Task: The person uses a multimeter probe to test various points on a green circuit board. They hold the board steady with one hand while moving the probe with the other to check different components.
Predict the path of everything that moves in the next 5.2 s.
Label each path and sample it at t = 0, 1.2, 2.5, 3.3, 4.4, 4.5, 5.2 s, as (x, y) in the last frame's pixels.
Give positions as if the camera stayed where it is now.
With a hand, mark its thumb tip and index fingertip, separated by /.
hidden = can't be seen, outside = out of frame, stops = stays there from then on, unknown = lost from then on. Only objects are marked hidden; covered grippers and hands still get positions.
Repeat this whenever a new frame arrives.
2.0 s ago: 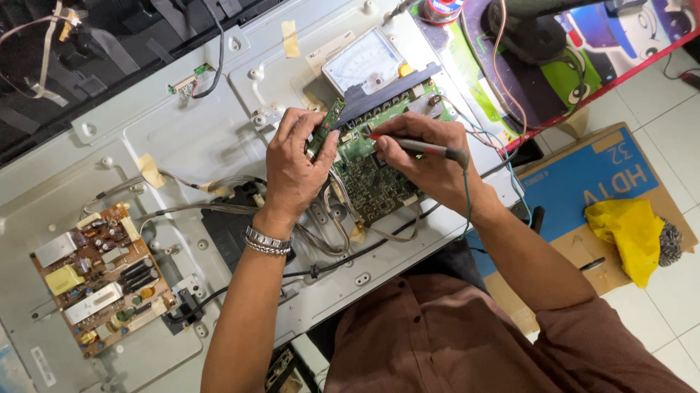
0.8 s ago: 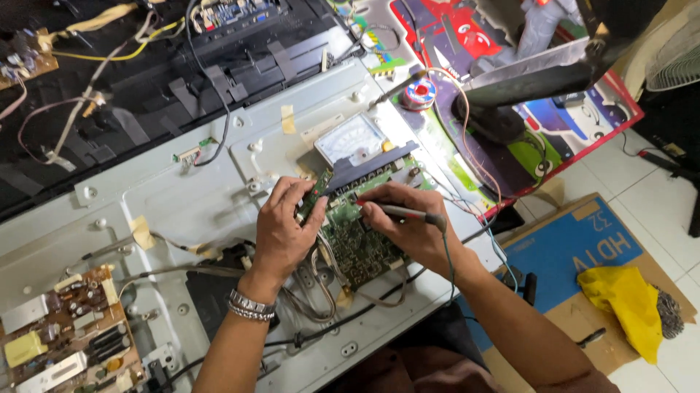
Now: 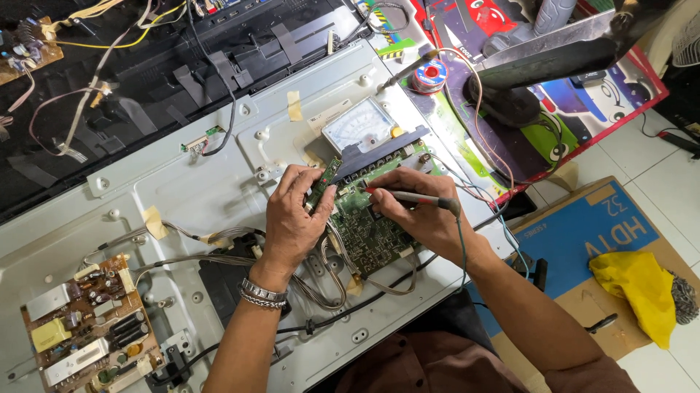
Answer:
red and grey multimeter probe: (412, 198) (412, 198) (415, 198) (417, 235) stops
right hand: (378, 189)/(368, 185) (378, 189)/(368, 185) (379, 190)/(370, 184) (382, 220)/(372, 215) stops

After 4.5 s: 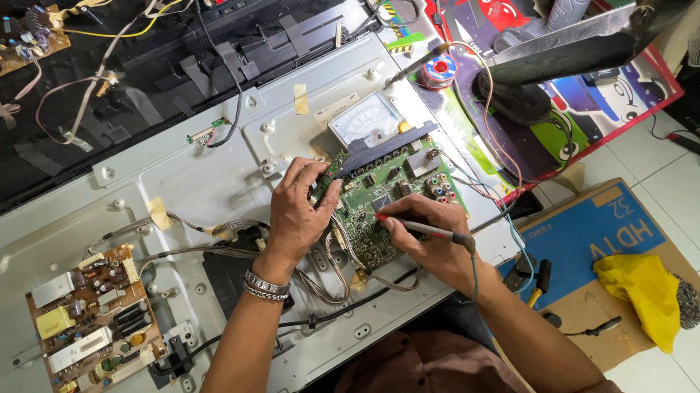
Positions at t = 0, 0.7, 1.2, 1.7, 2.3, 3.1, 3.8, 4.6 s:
red and grey multimeter probe: (424, 229) (423, 228) (456, 194) (445, 198) (442, 197) (444, 204) (438, 216) (425, 229)
right hand: (389, 214)/(378, 208) (391, 216)/(379, 212) (420, 183)/(412, 176) (406, 194)/(401, 196) (407, 196)/(400, 196) (407, 193)/(400, 194) (400, 201)/(390, 194) (390, 210)/(379, 208)

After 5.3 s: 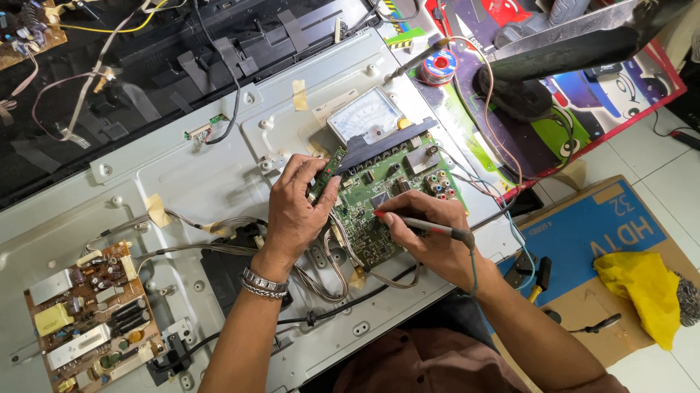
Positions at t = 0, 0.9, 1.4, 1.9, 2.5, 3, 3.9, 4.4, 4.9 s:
red and grey multimeter probe: (423, 225) (423, 234) (424, 233) (425, 233) (557, 339) (527, 327) (486, 305) stops
right hand: (389, 210)/(378, 208) (387, 221)/(378, 222) (387, 222)/(379, 222) (388, 221)/(378, 218) (556, 315)/(548, 293) (516, 306)/(510, 295) (483, 283)/(476, 288) (478, 288)/(474, 285) (480, 286)/(472, 282)

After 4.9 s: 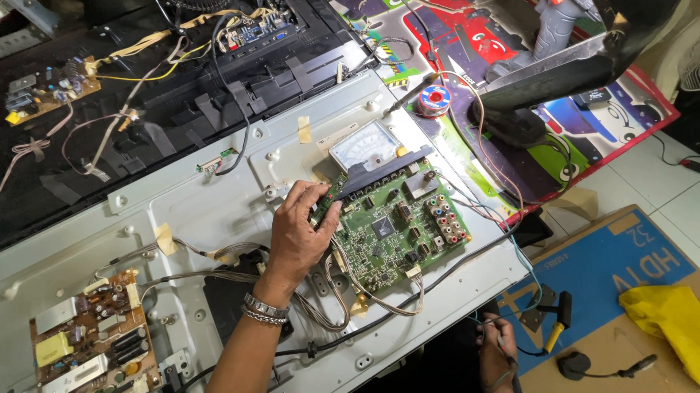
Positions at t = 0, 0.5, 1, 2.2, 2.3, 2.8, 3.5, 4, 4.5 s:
red and grey multimeter probe: (501, 345) (502, 346) (502, 346) (458, 263) (465, 272) (458, 275) (455, 276) (453, 275) (459, 276)
right hand: (493, 320)/(485, 316) (492, 319)/(486, 316) (493, 323)/(487, 317) (455, 255)/(429, 239) (459, 254)/(427, 238) (451, 253)/(421, 239) (450, 254)/(417, 239) (449, 254)/(417, 239) (438, 251)/(416, 230)

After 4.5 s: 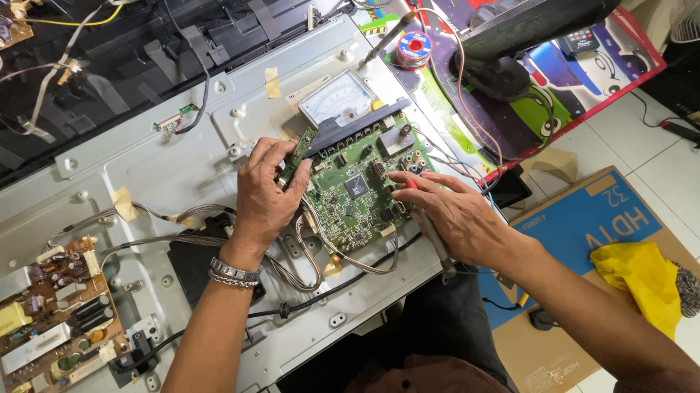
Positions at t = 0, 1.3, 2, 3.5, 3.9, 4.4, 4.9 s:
red and grey multimeter probe: (431, 231) (413, 159) (408, 196) (417, 184) (429, 174) (422, 173) (423, 170)
right hand: (410, 208)/(388, 186) (374, 163)/(365, 157) (370, 190)/(356, 187) (378, 179)/(370, 169) (392, 180)/(385, 175) (387, 182)/(380, 180) (389, 176)/(382, 174)

